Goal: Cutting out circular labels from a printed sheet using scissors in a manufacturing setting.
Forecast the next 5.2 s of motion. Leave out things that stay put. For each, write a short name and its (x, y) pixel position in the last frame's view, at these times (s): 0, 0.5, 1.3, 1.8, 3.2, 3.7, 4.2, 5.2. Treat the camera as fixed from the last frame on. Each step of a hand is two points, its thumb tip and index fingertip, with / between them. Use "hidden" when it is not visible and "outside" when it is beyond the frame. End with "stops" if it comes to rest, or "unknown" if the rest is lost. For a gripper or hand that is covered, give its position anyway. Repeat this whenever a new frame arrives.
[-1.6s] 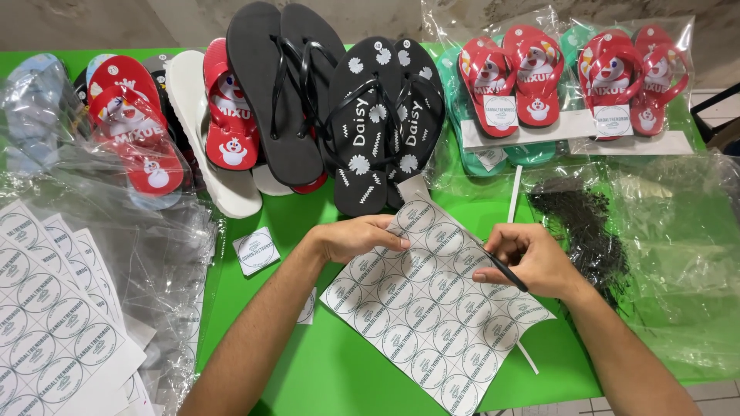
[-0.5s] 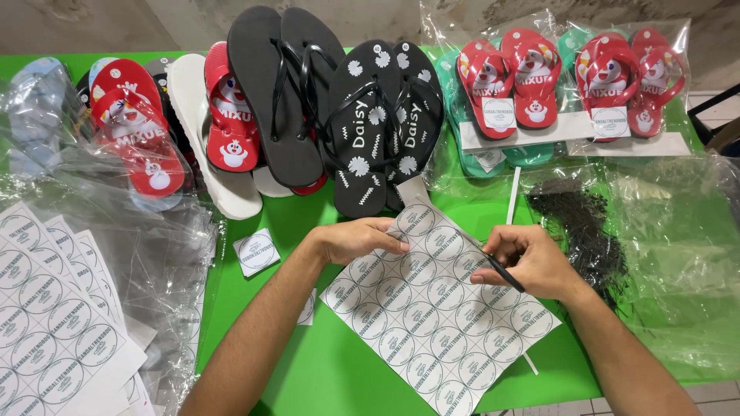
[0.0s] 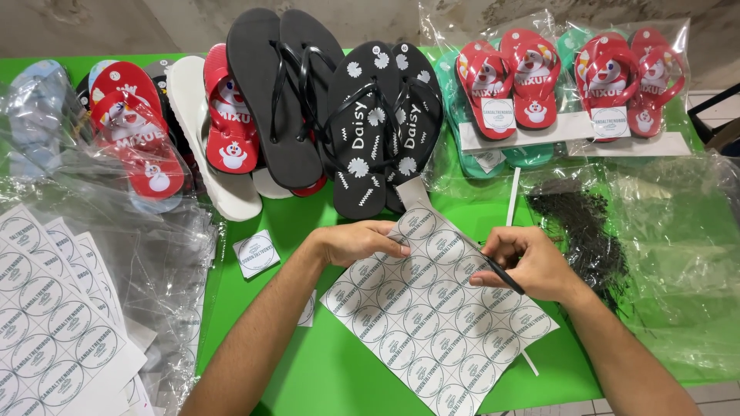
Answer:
left hand: (403, 247)/(418, 239) (406, 250)/(420, 241) (408, 254)/(420, 247) (409, 259)/(418, 254) (414, 247)/(416, 253) (415, 248)/(415, 254) (417, 250)/(418, 257) (419, 251)/(415, 262)

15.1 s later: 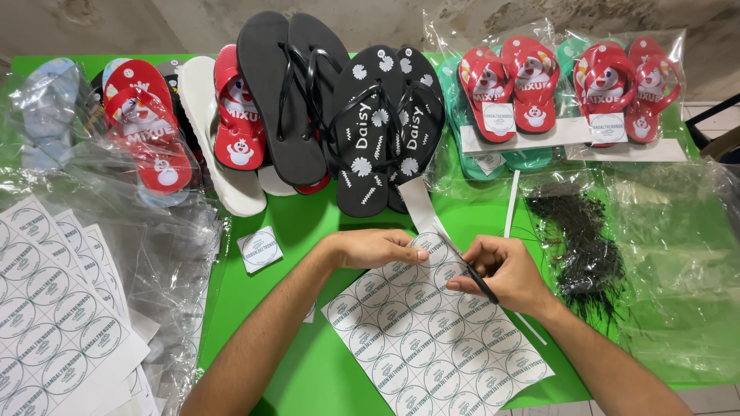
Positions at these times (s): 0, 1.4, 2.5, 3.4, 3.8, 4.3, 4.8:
white sheet of printed circular labels: (435, 328) (432, 331) (432, 333) (429, 333) (438, 330) (448, 217) (463, 166)
black-handled scissors: (469, 270) (468, 270) (466, 270) (467, 266) (483, 257) (562, 239) (543, 221)
left hand: (422, 251)/(422, 271) (412, 255)/(418, 270) (419, 258)/(415, 275) (417, 256)/(415, 273) (427, 241)/(428, 257) (373, 152)/(391, 169) (380, 161)/(407, 149)
right hand: (450, 287)/(462, 265) (449, 287)/(461, 266) (447, 285)/(459, 266) (449, 282)/(460, 263) (463, 275)/(468, 255) (551, 214)/(510, 224) (524, 210)/(531, 213)

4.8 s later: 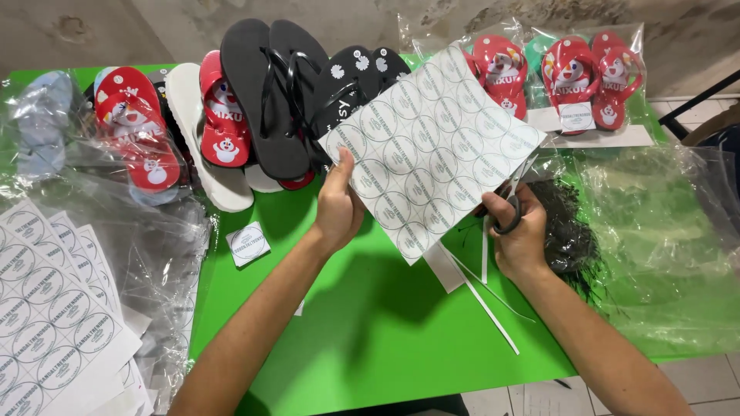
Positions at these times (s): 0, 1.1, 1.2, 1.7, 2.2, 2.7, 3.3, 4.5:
white sheet of printed circular labels: (430, 150) (378, 162) (375, 163) (349, 160) (320, 162) (325, 164) (330, 169) (328, 171)
black-handled scissors: (510, 200) (475, 220) (472, 221) (461, 224) (428, 272) (433, 267) stops
left hand: (350, 147)/(376, 135) (402, 229)/(424, 230) (403, 229)/(424, 232) (392, 232)/(407, 238) (384, 221)/(396, 243) (392, 225)/(411, 241) (398, 227)/(415, 241) (398, 228)/(413, 247)
right hand: (492, 190)/(499, 194) (446, 228)/(462, 204) (443, 232)/(458, 207) (438, 230)/(445, 215) (411, 292)/(422, 277) (416, 282)/(429, 268) stops

